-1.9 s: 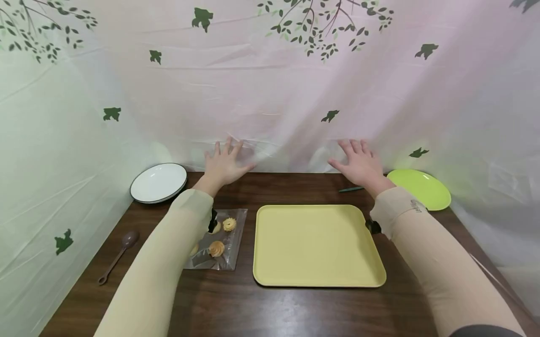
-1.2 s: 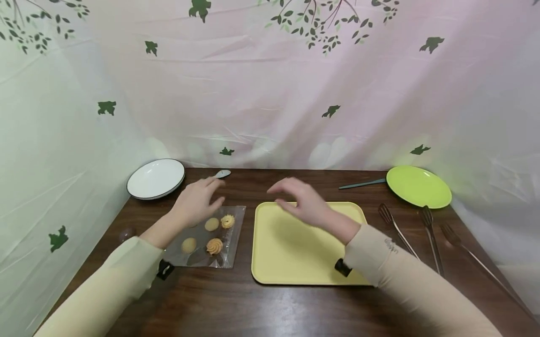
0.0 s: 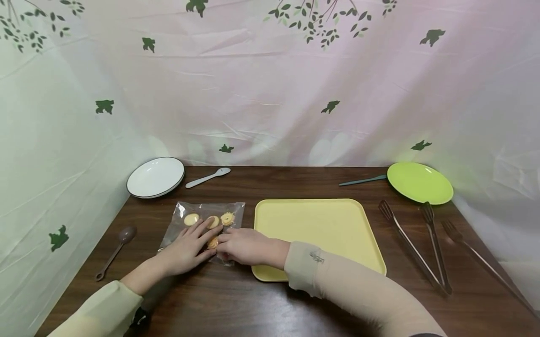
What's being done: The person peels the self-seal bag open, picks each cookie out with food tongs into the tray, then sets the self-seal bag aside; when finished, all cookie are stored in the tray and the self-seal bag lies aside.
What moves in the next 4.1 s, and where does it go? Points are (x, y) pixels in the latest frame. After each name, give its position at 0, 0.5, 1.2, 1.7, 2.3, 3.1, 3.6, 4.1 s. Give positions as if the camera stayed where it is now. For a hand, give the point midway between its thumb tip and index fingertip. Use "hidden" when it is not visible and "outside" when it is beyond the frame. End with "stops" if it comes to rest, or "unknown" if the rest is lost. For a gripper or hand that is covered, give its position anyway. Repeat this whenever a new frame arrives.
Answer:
right hand: (227, 260) (241, 260) (237, 232) (243, 227) (246, 225) (244, 212) (254, 219) (251, 241)

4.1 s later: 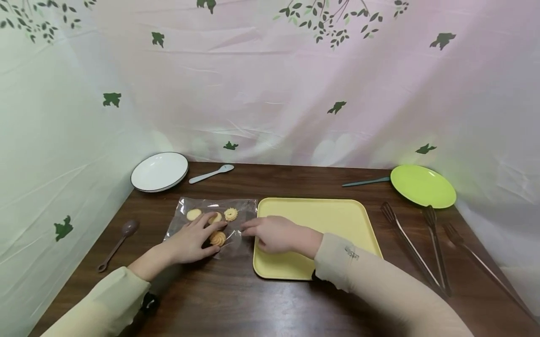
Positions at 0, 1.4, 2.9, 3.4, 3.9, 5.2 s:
metal food tongs: (426, 249) (426, 249) (426, 249) (426, 249) (424, 243) (284, 224)
left hand: (226, 237) (224, 229) (217, 224) (216, 223) (214, 223) (213, 220)
right hand: (254, 239) (257, 245) (342, 226) (433, 231) (440, 246) (300, 229)

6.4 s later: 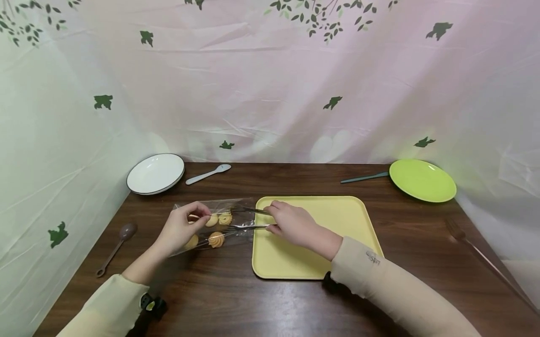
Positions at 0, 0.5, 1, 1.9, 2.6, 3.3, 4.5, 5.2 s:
metal food tongs: (255, 218) (255, 218) (265, 216) (266, 217) (310, 213) (289, 214) (237, 220) (243, 220)
pale flower-shaped cookie: (225, 218) (225, 219) (238, 217) (239, 219) (282, 211) stops
right hand: (269, 221) (267, 220) (279, 219) (281, 220) (326, 217) (305, 218) (249, 224) (255, 224)

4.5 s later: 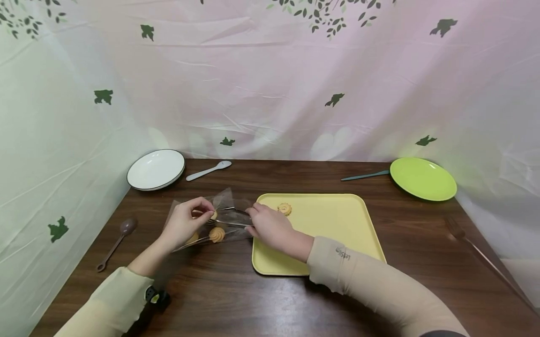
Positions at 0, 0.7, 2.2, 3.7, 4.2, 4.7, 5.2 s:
metal food tongs: (237, 217) (243, 217) (335, 216) (254, 222) (239, 226) (240, 226) (260, 218)
plain round cookie: (213, 215) (217, 215) (307, 208) stops
golden swirl cookie: (217, 234) (217, 234) (217, 234) (217, 234) (215, 234) (216, 233) (230, 224)
right hand: (249, 221) (255, 221) (354, 225) (270, 222) (259, 226) (260, 225) (277, 219)

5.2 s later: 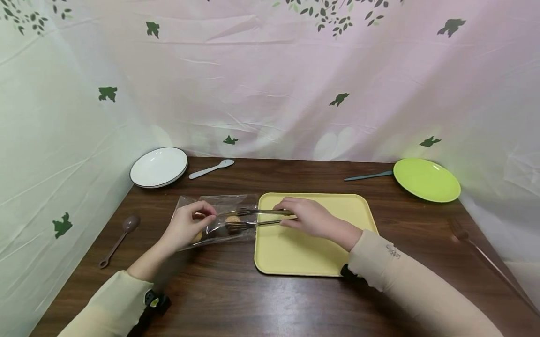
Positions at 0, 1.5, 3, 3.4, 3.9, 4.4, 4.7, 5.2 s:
metal food tongs: (263, 217) (302, 216) (227, 223) (233, 223) (255, 218) (288, 213) (317, 213) (345, 225)
golden swirl cookie: (233, 223) (289, 228) stops
plain round cookie: (197, 236) (197, 236) hidden (204, 230) (224, 224) (252, 215) (279, 212) (309, 221)
right hand: (280, 218) (322, 220) (239, 226) (247, 224) (273, 219) (308, 215) (338, 217) (368, 231)

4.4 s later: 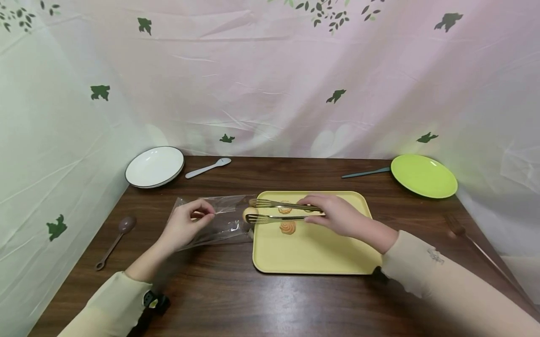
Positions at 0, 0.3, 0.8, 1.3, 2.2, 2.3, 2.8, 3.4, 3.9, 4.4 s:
metal food tongs: (286, 212) (314, 211) (343, 223) (344, 219) (265, 214) (260, 214) (235, 215) (222, 213) (228, 213) (238, 215)
plain round cookie: (250, 214) (276, 210) (306, 220) stops
plain round cookie: hidden hidden hidden hidden hidden hidden hidden (192, 214) (201, 215) (210, 217)
right hand: (306, 214) (335, 215) (366, 229) (364, 224) (284, 215) (278, 216) (252, 216) (235, 214) (244, 214) (253, 216)

